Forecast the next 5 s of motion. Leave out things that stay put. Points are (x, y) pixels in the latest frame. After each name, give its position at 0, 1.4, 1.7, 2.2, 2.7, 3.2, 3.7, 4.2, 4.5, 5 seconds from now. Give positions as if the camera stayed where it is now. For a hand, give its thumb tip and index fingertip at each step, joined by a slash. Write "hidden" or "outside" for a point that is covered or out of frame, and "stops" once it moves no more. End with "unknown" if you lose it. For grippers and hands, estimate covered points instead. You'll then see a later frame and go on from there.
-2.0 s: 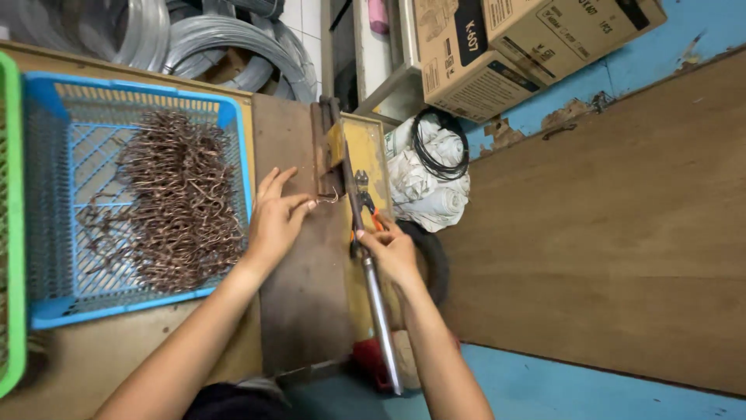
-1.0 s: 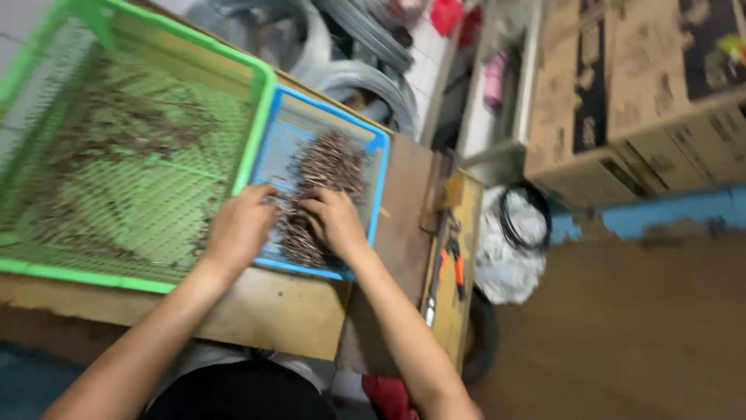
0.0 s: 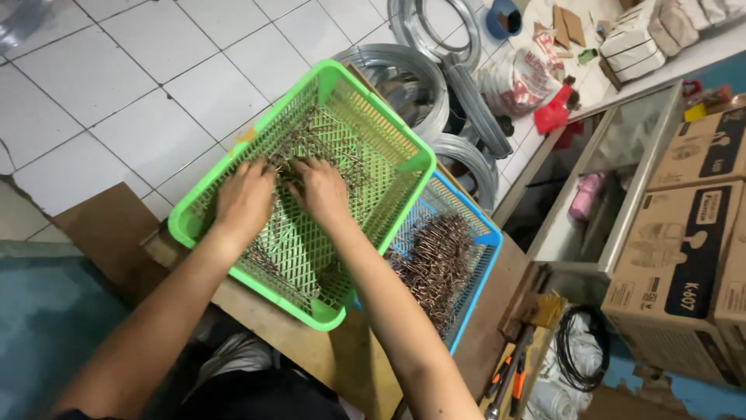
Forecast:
metal bender lever: (511, 371) (511, 371) (511, 371) (511, 371) (517, 397) (514, 401) (532, 410) (529, 408) (519, 404) (529, 404)
small copper wire piece: hidden (355, 201) (419, 227) (503, 303) (522, 320) (518, 312) (520, 314) (528, 321) stops
left hand: (273, 197)/(273, 173) (342, 204)/(345, 200) (407, 221)/(409, 218) (495, 302)/(500, 301) (512, 316)/(515, 314) (513, 307)/(513, 306) (515, 308)/(517, 306) (524, 319)/(526, 318) stops
right hand: (289, 189)/(291, 167) (366, 199)/(367, 193) (433, 223)/(430, 226) (514, 302)/(504, 308) (539, 355)/(543, 355) (514, 408)/(512, 414) outside (529, 417)/outside (516, 411)/(512, 418) (543, 392)/(504, 408)

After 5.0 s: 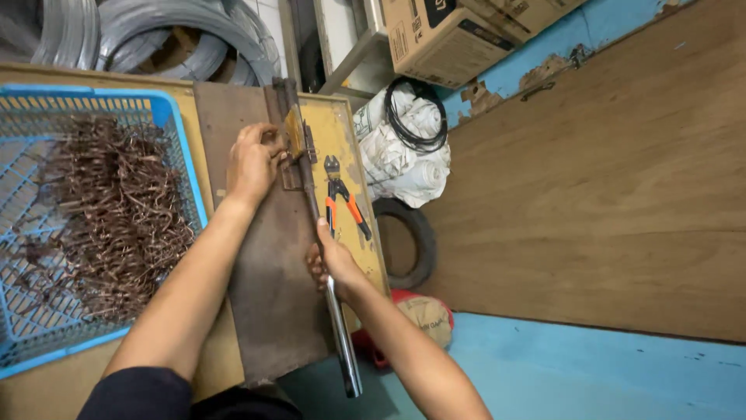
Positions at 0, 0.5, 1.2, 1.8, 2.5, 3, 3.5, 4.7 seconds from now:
metal bender lever: (321, 239) (317, 240) (312, 228) (315, 233) (335, 236) (318, 246) (310, 228) (310, 228)
small copper wire piece: (289, 155) (289, 158) (285, 153) (286, 156) (297, 169) (266, 217) (153, 244) hidden
left hand: (283, 156)/(284, 149) (283, 151)/(284, 136) (277, 143)/(282, 145) (278, 148)/(282, 152) (290, 170)/(290, 165) (249, 226)/(249, 220) (145, 252)/(142, 248) outside
right hand: (321, 218)/(306, 262) (311, 223)/(302, 269) (310, 223)/(301, 259) (309, 224)/(308, 258) (322, 225)/(333, 233) (311, 243)/(326, 248) (211, 269)/(222, 241) outside

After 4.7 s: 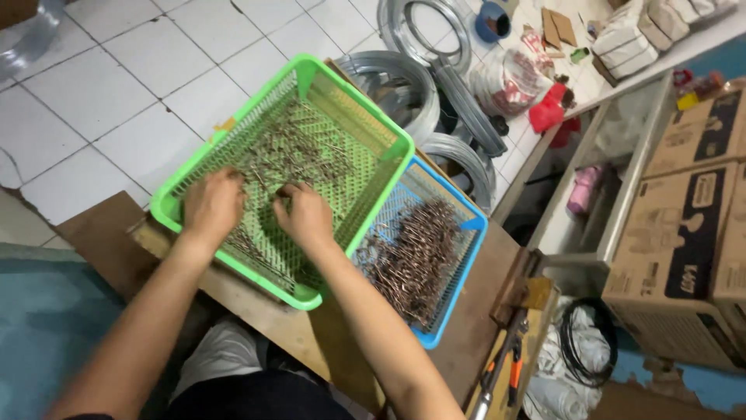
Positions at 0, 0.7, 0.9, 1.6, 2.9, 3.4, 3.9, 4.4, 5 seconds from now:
metal bender lever: (499, 362) (499, 362) (499, 362) (499, 362) (499, 362) (488, 376) (521, 388) (515, 387) (532, 393)
small copper wire piece: hidden hidden hidden (309, 192) (478, 300) (513, 298) (503, 289) (511, 298) (511, 303)
left hand: (244, 199)/(240, 190) (249, 205)/(243, 180) (252, 203)/(238, 176) (300, 199)/(299, 182) (466, 293)/(468, 291) (507, 292)/(507, 290) (497, 285)/(497, 280) (500, 293)/(502, 293) (506, 298)/(504, 296)
right hand: (274, 200)/(280, 196) (258, 182)/(265, 177) (257, 179)/(258, 175) (318, 180)/(318, 182) (492, 311)/(507, 305) (488, 383)/(488, 391) (524, 389)/(525, 399) (517, 392)/(519, 399) (535, 393)/(538, 402)

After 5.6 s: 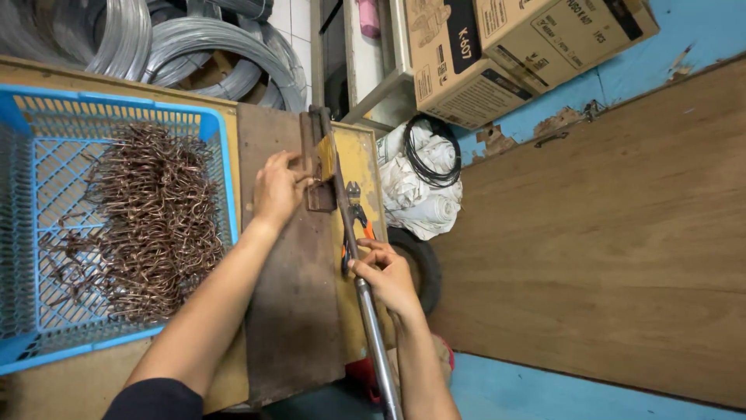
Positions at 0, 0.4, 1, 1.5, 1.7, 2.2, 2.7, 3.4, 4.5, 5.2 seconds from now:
metal bender lever: (356, 259) (340, 266) (339, 260) (340, 255) (339, 255) (335, 252) (336, 244) (336, 246) (363, 245) (337, 264)
small copper wire piece: (318, 181) (318, 180) (314, 178) (318, 176) (318, 175) (317, 178) (321, 174) (319, 177) (323, 195) (293, 230)
left hand: (311, 183)/(309, 178) (315, 184)/(313, 181) (314, 172)/(314, 175) (318, 166)/(318, 174) (312, 171)/(314, 173) (316, 175)/(315, 168) (320, 173)/(317, 160) (316, 162)/(310, 151) (317, 195)/(316, 188) (279, 237)/(277, 231)
right hand: (351, 265)/(358, 269) (335, 271)/(342, 278) (347, 226)/(311, 250) (340, 224)/(322, 272) (335, 226)/(320, 274) (328, 225)/(316, 268) (334, 226)/(324, 259) (337, 227)/(320, 270) (359, 242)/(361, 253) (333, 266)/(341, 275)

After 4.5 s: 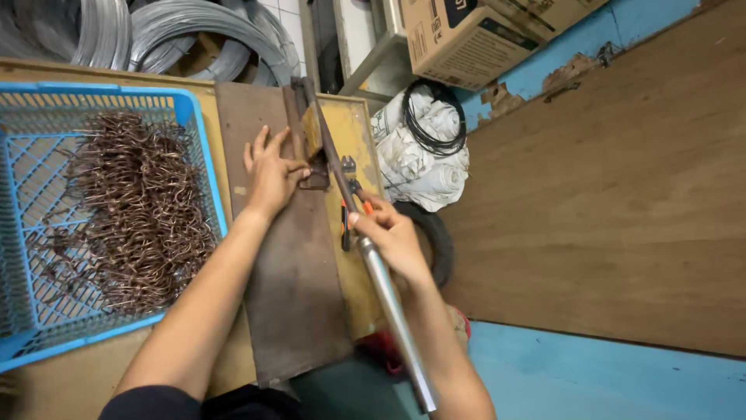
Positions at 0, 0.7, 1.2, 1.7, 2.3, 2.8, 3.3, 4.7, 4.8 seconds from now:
metal bender lever: (356, 222) (335, 243) (323, 231) (323, 231) (323, 231) (323, 231) (323, 231) (343, 242) (345, 243)
small copper wire piece: (316, 173) (281, 211) (133, 276) (33, 252) hidden hidden hidden hidden hidden
small copper wire piece: hidden hidden hidden hidden hidden hidden outside (287, 157) (288, 156)
left hand: (309, 173)/(307, 166) (267, 219)/(264, 213) (118, 286)/(117, 277) (28, 269)/(26, 265) outside outside outside (272, 159)/(274, 155) (272, 158)/(273, 156)
right hand: (350, 218)/(355, 230) (331, 246)/(341, 254) (231, 262)/(241, 254) (37, 244)/(57, 233) outside outside outside (341, 255)/(347, 256) (342, 253)/(349, 256)

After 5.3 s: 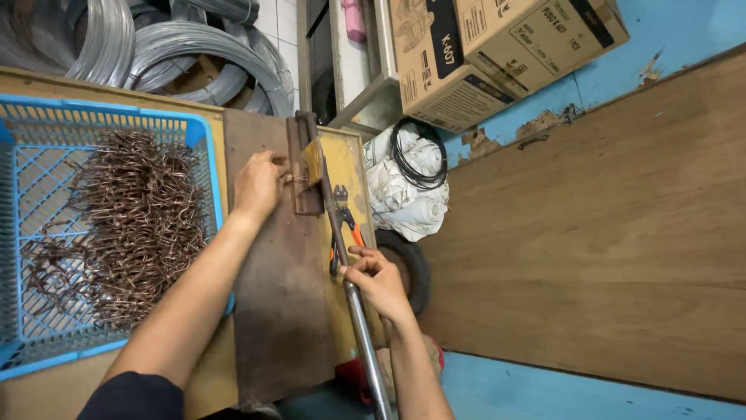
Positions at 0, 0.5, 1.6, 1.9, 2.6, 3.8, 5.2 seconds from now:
metal bender lever: (345, 264) (334, 266) (328, 258) (326, 256) (323, 248) (357, 246) (291, 277)
small copper wire piece: (298, 180) (306, 181) (305, 178) (305, 180) (303, 178) (314, 218) (43, 250)
left hand: (288, 178)/(290, 175) (296, 184)/(298, 182) (305, 176)/(304, 178) (309, 175)/(307, 169) (308, 170)/(303, 163) (305, 221)/(303, 216) (27, 275)/(32, 274)
right hand: (343, 271)/(349, 275) (330, 276)/(337, 277) (329, 241)/(312, 287) (327, 242)/(309, 287) (324, 243)/(308, 285) (352, 236)/(354, 244) (56, 235)/(59, 226)

